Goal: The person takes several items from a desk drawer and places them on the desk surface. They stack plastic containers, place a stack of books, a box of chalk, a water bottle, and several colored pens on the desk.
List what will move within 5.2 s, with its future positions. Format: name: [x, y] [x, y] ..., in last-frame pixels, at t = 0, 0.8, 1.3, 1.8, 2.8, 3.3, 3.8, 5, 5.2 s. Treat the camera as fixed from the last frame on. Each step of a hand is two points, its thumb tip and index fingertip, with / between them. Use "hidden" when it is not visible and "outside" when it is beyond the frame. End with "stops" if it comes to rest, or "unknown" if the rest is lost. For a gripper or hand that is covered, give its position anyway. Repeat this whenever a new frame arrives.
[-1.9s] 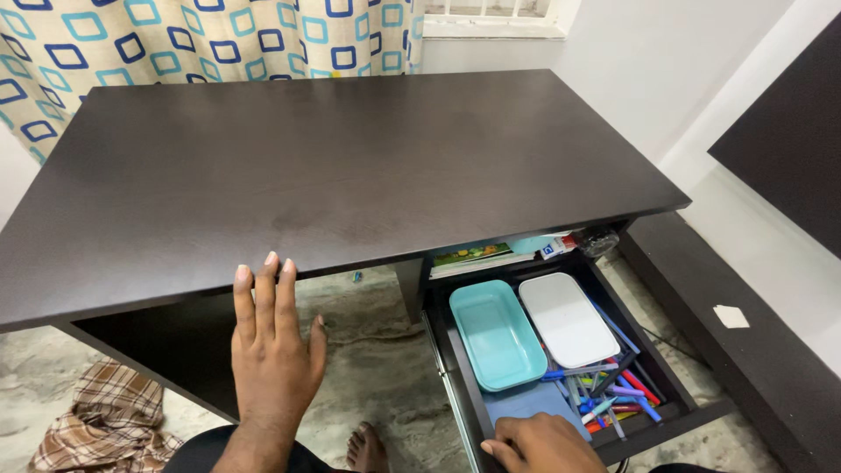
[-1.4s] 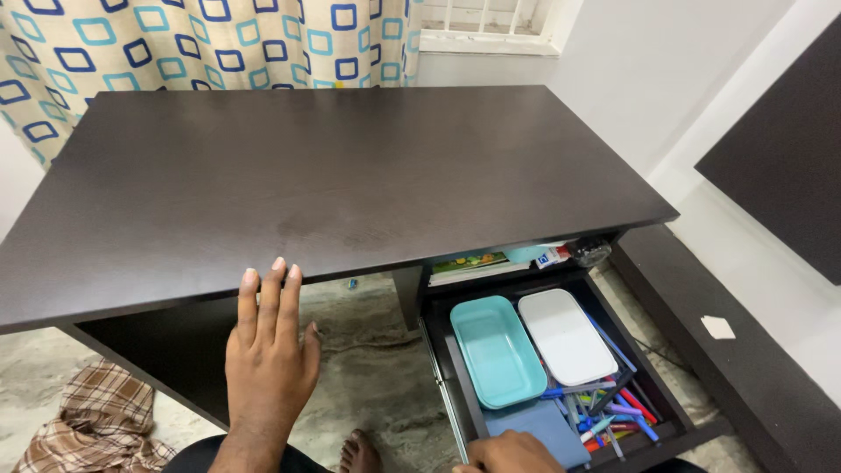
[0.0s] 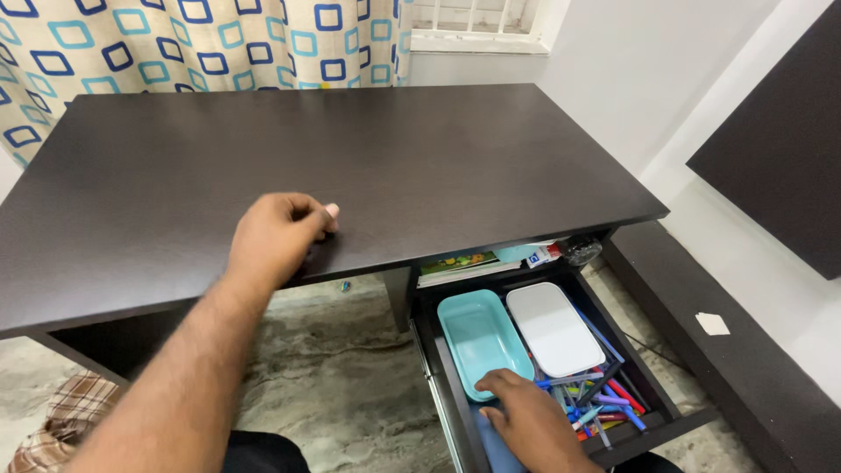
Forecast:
large teal container: [484, 343] [506, 321] [405, 231] [367, 196] [374, 194] [372, 194] [366, 195] [358, 200] [353, 199]
large white lid: [555, 328] [555, 328] [555, 328] [555, 328] [542, 317] [534, 324] [530, 330] [499, 362] [490, 321]
left hand: [331, 212]/[326, 226] [329, 200]/[325, 213] [334, 194]/[321, 200] [334, 196]/[321, 157] [345, 198]/[331, 170] [345, 201]/[326, 176] [340, 209]/[324, 193] [302, 210]/[312, 185] [296, 206]/[311, 193]
right hand: [484, 412]/[477, 381] [540, 356]/[542, 355] [408, 302]/[408, 282] [348, 298]/[334, 271] [544, 356]/[561, 327] [546, 361]/[565, 334] [555, 362]/[570, 337] [551, 379]/[537, 357] [542, 341]/[526, 313]

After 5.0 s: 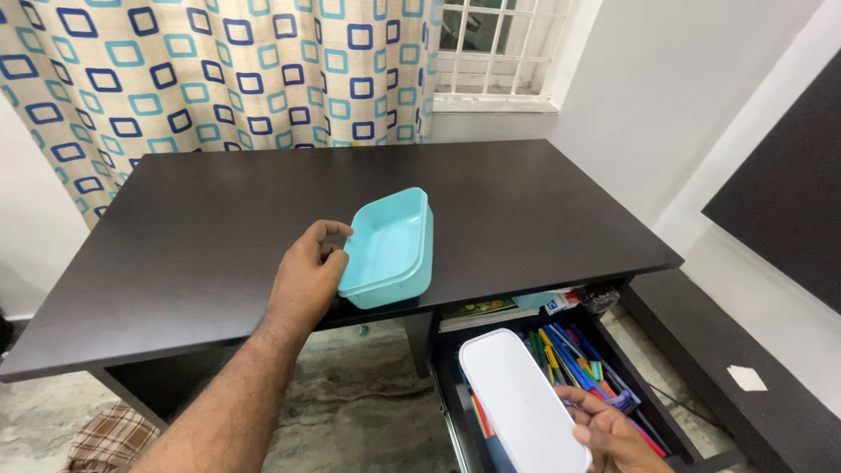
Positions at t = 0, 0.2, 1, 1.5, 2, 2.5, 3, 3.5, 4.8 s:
large white lid: [522, 405] [512, 362] [432, 269] [418, 287] [403, 290] stops
left hand: [338, 258]/[346, 235] [333, 254]/[346, 242] [342, 256]/[355, 250] [348, 240]/[343, 226] [349, 244]/[343, 220] [347, 258]/[343, 234] stops
right hand: [576, 422]/[560, 399] [564, 381]/[547, 354] [447, 294]/[448, 265] [435, 294]/[441, 253] [430, 289]/[440, 252] [460, 314]/[455, 280] [545, 318]/[546, 318] [551, 293]/[546, 294] [559, 286]/[558, 288]

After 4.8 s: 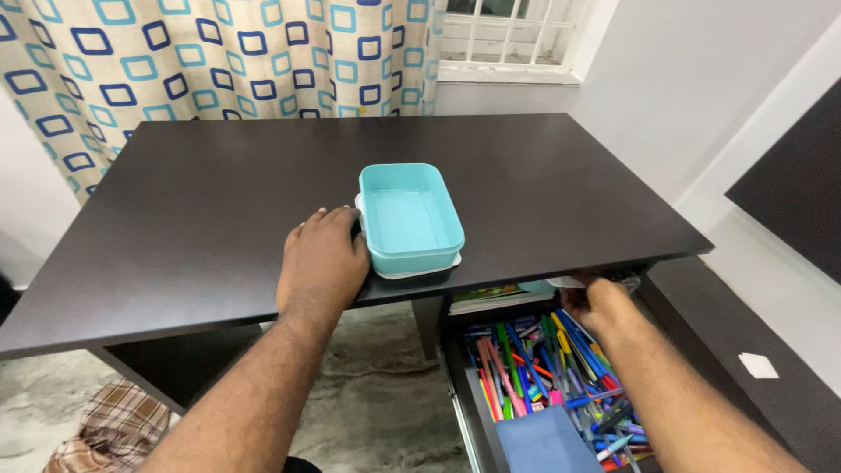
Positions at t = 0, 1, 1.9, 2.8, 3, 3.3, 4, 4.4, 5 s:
small white lid: [565, 281] [553, 370] [585, 373] [521, 249] [516, 241] stops
small teal container: [536, 286] [522, 385] [525, 391] stops
left hand: [361, 233]/[349, 213] [360, 234]/[351, 218] [360, 235]/[352, 216] [359, 238]/[350, 216] [357, 225]/[350, 213] [367, 207]/[353, 202] [352, 231]/[353, 213] stops
right hand: [575, 269]/[573, 271] [568, 382]/[558, 383] [615, 385]/[617, 368] [549, 286]/[546, 263] [547, 277]/[541, 259] [544, 271]/[535, 260] [562, 318]/[562, 306] [503, 308]/[517, 277] [519, 309]/[530, 292]

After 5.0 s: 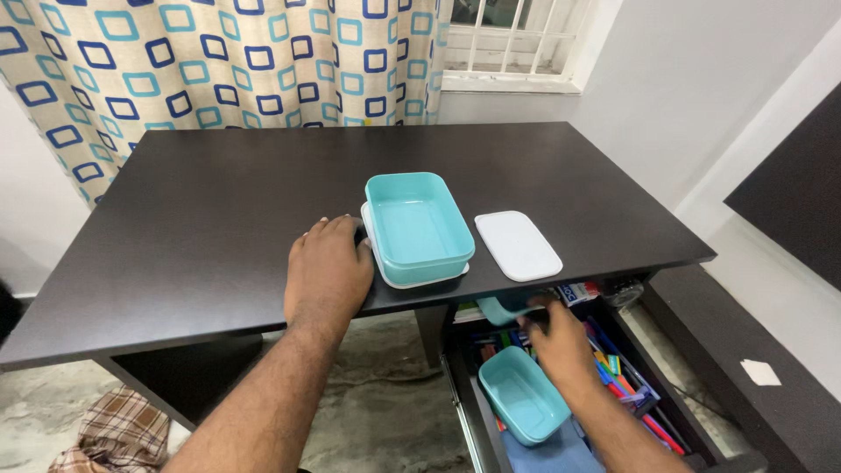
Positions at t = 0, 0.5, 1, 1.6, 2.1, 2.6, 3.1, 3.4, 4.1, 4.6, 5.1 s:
small white lid: [518, 246] [518, 246] [518, 246] [518, 246] [518, 246] [518, 246] [518, 246] [518, 246] [507, 258] [512, 256] [522, 166]
small teal container: [523, 394] [523, 394] [523, 394] [524, 416] [535, 365] [439, 228] [408, 239] [418, 252] stops
small teal container: [510, 306] [531, 364] [532, 389] [527, 388] [556, 338] [456, 199] [413, 208] [407, 205] stops
right hand: [524, 317]/[535, 300] [556, 410]/[562, 390] [542, 431]/[558, 375] [516, 441]/[533, 397] [578, 404]/[584, 368] [450, 249]/[471, 227] [406, 262]/[443, 214] [456, 271]/[489, 220] [509, 302]/[532, 274] [538, 285]/[538, 284] [550, 209]/[555, 197]

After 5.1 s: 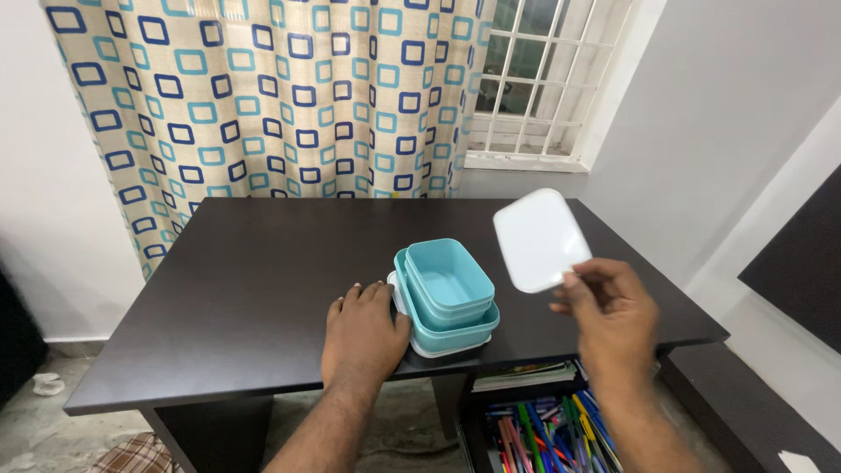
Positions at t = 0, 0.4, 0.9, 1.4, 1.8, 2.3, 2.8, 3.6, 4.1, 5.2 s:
small white lid: [541, 240] [468, 255] [463, 264] [468, 272] stops
blue wallet: outside outside outside outside outside outside outside outside outside [526, 253]
right hand: [568, 278]/[572, 268] [479, 298]/[484, 272] [472, 300]/[471, 288] [456, 318]/[452, 300] [503, 304]/[517, 281] [471, 361]/[498, 301] [563, 464]/[560, 426] outside outside [561, 252]/[581, 226]

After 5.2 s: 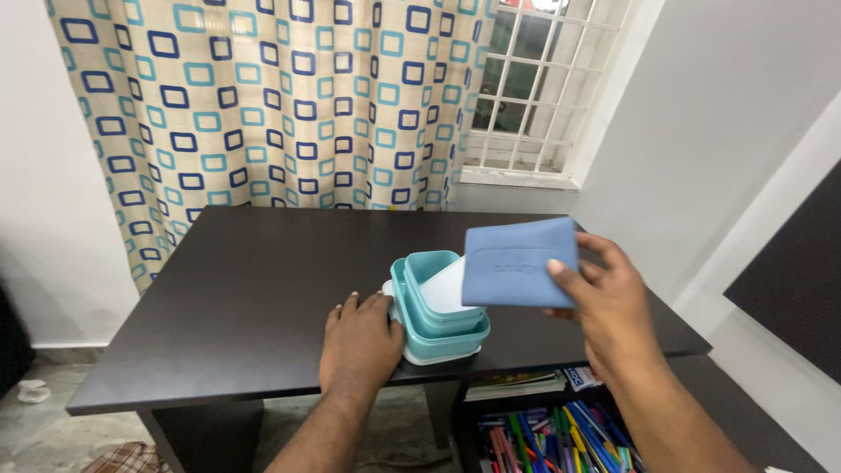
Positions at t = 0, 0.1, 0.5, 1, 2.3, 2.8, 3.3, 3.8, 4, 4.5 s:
large teal container: [440, 338] [440, 338] [440, 338] [440, 338] [457, 324] [510, 299] [570, 272] [580, 249] stops
large white lid: [438, 360] [438, 360] [438, 360] [438, 360] [427, 325] [478, 290] [541, 270] [554, 248] stops
small teal container: [444, 326] [444, 326] [444, 326] [444, 326] [461, 311] [513, 288] [574, 263] [584, 241] stops
small teal container: [431, 277] [431, 277] [431, 277] [431, 277] [456, 291] [508, 266] [568, 241] [576, 221] stops
blue wallet: [520, 264] [492, 265] [457, 272] [452, 270] [476, 262] [529, 243] [589, 227] [601, 210] stops
left hand: [393, 319]/[383, 298] [394, 320]/[384, 299] [391, 319]/[383, 297] [390, 316]/[382, 295] [422, 349]/[411, 301] [431, 339]/[419, 302] [444, 330]/[425, 293] [439, 339]/[434, 285] [438, 348]/[433, 293] [453, 340]/[447, 283]
right hand: [553, 264]/[572, 240] [515, 258]/[528, 233] [491, 265]/[485, 249] [491, 296]/[492, 273] [432, 352]/[513, 289] [492, 321]/[560, 281] [557, 295]/[616, 259] [568, 269]/[622, 240] stops

